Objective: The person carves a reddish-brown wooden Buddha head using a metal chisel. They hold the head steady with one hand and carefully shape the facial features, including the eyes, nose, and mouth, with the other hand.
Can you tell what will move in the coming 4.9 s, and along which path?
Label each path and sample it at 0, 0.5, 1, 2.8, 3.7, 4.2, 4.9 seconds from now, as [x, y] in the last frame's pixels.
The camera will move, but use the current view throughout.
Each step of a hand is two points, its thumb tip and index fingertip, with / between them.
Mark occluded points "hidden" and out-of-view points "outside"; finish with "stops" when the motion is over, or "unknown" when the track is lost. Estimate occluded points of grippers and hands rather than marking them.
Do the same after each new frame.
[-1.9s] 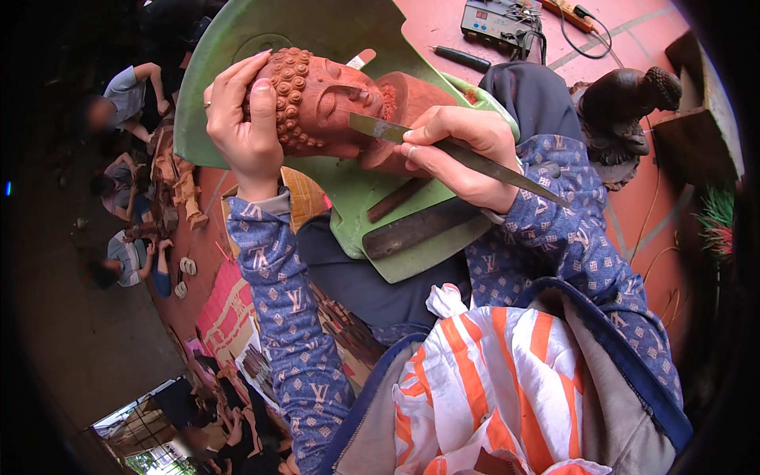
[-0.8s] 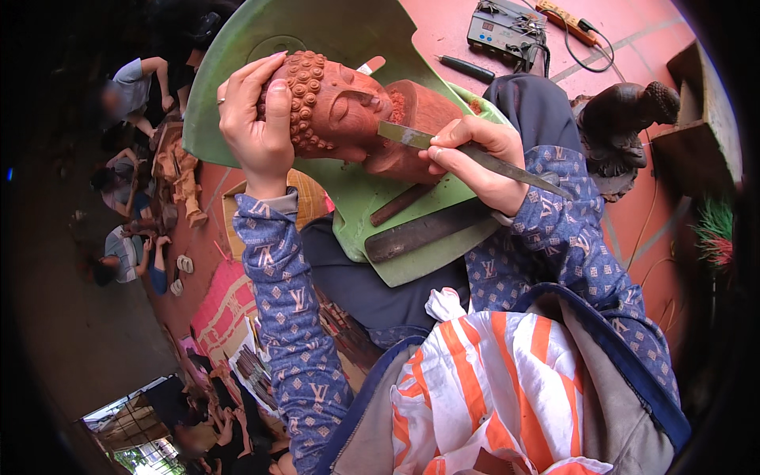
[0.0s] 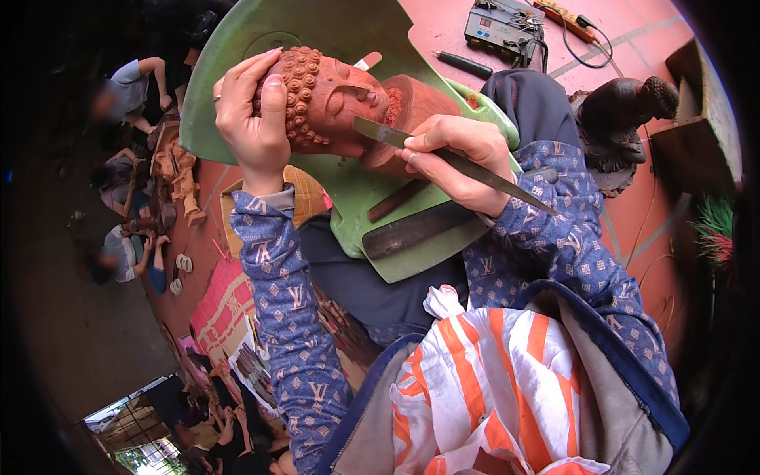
long flat metal chisel: [457, 160] [466, 174] [442, 193] [474, 156] [492, 144] [476, 75] [420, 32]
right hand: [417, 157]/[419, 150] [424, 166]/[429, 160] [409, 178]/[412, 174] [420, 144]/[421, 146] [442, 138]/[430, 119] [381, 108]/[377, 88] [355, 111]/[361, 98]

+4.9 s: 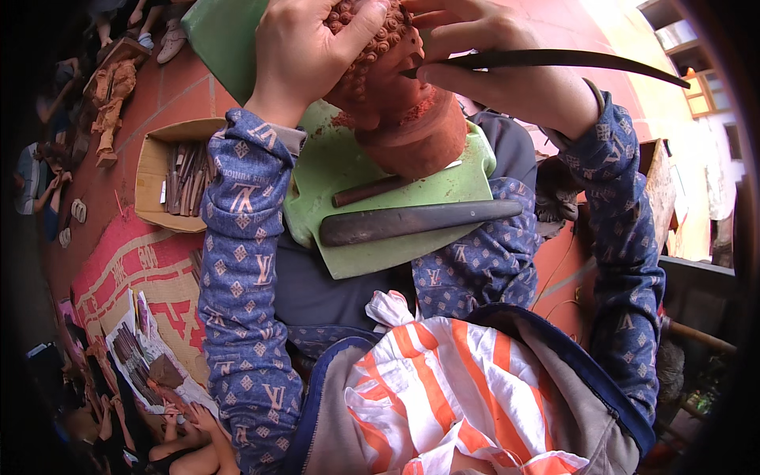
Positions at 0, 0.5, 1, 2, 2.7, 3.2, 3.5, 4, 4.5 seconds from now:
long flat metal chisel: [546, 57] [544, 29] [535, 16] [527, 7] [482, 9] [514, 20] [525, 24] [507, 68] [539, 127]
left hand: outside outside outside outside outside [359, 0]/outside stops
right hand: [437, 76]/[449, 69] [433, 62]/[441, 56] [431, 59]/[434, 50] [436, 54]/[438, 43] [436, 42]/[434, 30] [444, 50]/[433, 37] [446, 50]/[437, 43] [436, 67]/[423, 69] [481, 99]/[475, 112]

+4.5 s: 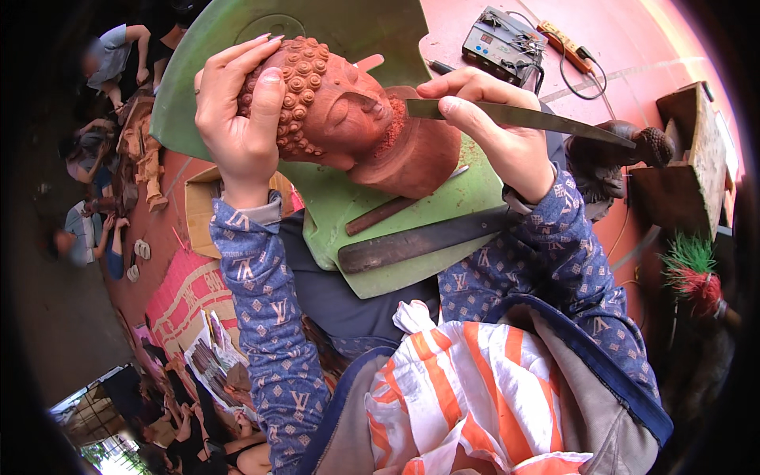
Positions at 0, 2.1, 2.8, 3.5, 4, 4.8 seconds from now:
reddish-brown wooden Buddha head: [344, 112] [339, 114] [341, 114] [343, 114] [336, 109] [312, 104]
long flat metal chisel: [522, 118] [478, 141] [478, 132] [486, 126] [535, 111] [478, 124]
right hand: [445, 107]/[446, 120] [412, 138]/[404, 130] [414, 134]/[404, 128] [414, 130]/[407, 124] [463, 94]/[455, 97] [386, 121]/[389, 108]

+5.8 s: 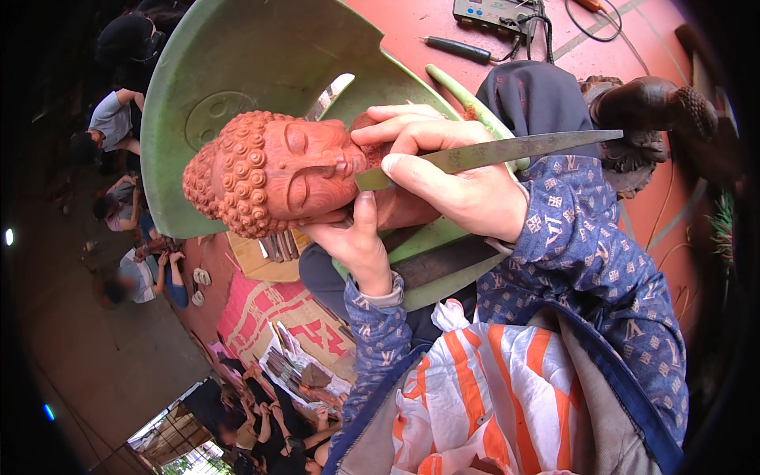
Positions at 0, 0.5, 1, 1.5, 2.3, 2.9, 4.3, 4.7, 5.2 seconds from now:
reddish-brown wooden Buddha head: [309, 170] [305, 167] [301, 166] [298, 164] [297, 161] [296, 159] [293, 156] [290, 152] [287, 153]
long flat metal chisel: [489, 152] [482, 158] [468, 166] [467, 160] [464, 141] [463, 137] [461, 111] [460, 103] [465, 109]
left hand: [365, 188]/[294, 180] [363, 199]/[310, 170] [366, 190]/[302, 173] [364, 188]/[298, 170] [363, 184]/[301, 168] [364, 181]/[300, 167] [363, 170]/[288, 163] [363, 170]/[285, 155] [361, 168]/[285, 163]
right hand: [390, 173]/[400, 177] [406, 169]/[416, 180] [398, 171]/[404, 182] [392, 168]/[400, 177] [389, 160]/[395, 173] [388, 159]/[392, 168] [383, 136]/[391, 157] [383, 131]/[387, 150] [380, 138]/[386, 142]

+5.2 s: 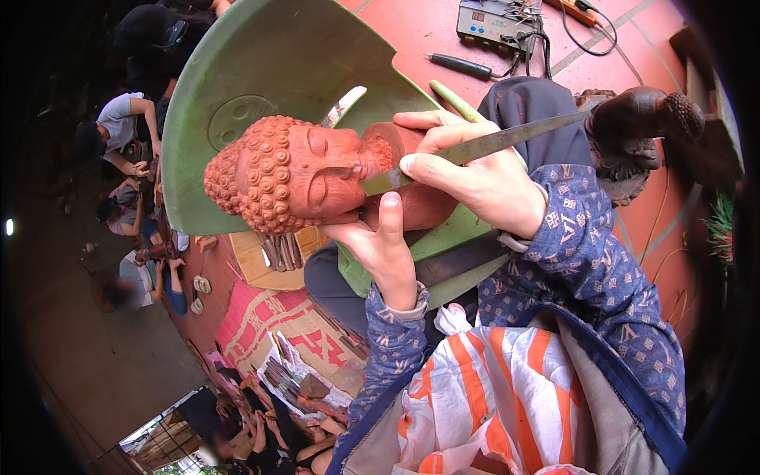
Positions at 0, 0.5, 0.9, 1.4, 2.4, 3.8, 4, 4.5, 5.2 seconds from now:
reddish-brown wooden Buddha head: [327, 172] [333, 171] [337, 176] [342, 182] stops
long flat metal chisel: [475, 147] [510, 144] [496, 153] [503, 168] [503, 148] [502, 159] [494, 180] [500, 177] [500, 176]
left hand: [392, 190]/[319, 181] [270, 239]/[238, 213] [260, 166]/[209, 165] [272, 167]/[213, 168] [277, 175]/[213, 173] [279, 176]/[213, 176] [280, 174]/[213, 175] [281, 171]/[214, 173] [275, 175]/[214, 174]
right hand: [409, 167]/[411, 170] [424, 164]/[430, 154] [400, 185]/[400, 167] [406, 189]/[410, 176] [403, 192]/[399, 173] [416, 196]/[412, 183] [413, 201]/[412, 187] [413, 193]/[414, 186] [411, 194]/[415, 186]

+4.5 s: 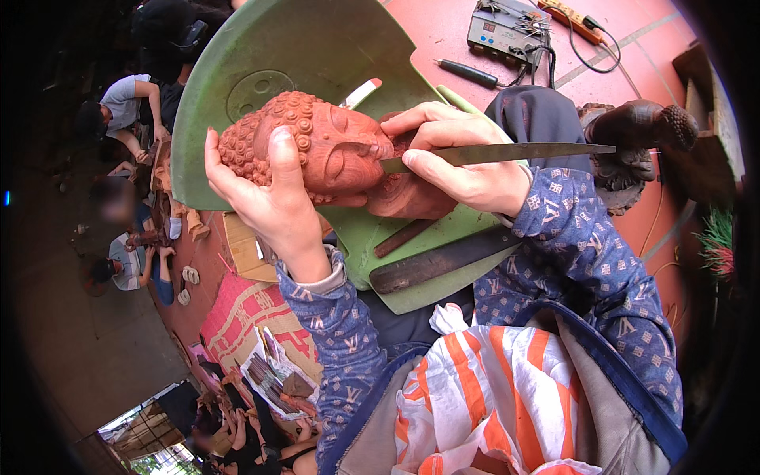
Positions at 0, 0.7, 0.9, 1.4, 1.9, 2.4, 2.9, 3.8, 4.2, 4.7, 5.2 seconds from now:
long flat metal chisel: [498, 152] [497, 151] [491, 170] [484, 172] [492, 160] [513, 169] [485, 198] [474, 195] [484, 188] [480, 175] [481, 161]
right hand: [408, 164]/[409, 159] [406, 164]/[410, 160] [405, 170]/[408, 165] [401, 175]/[405, 167] [407, 169]/[408, 164] [427, 163]/[439, 158] [436, 188]/[428, 179] [429, 189]/[426, 185] [430, 184]/[425, 182] [431, 173]/[426, 172] [432, 167]/[426, 161]

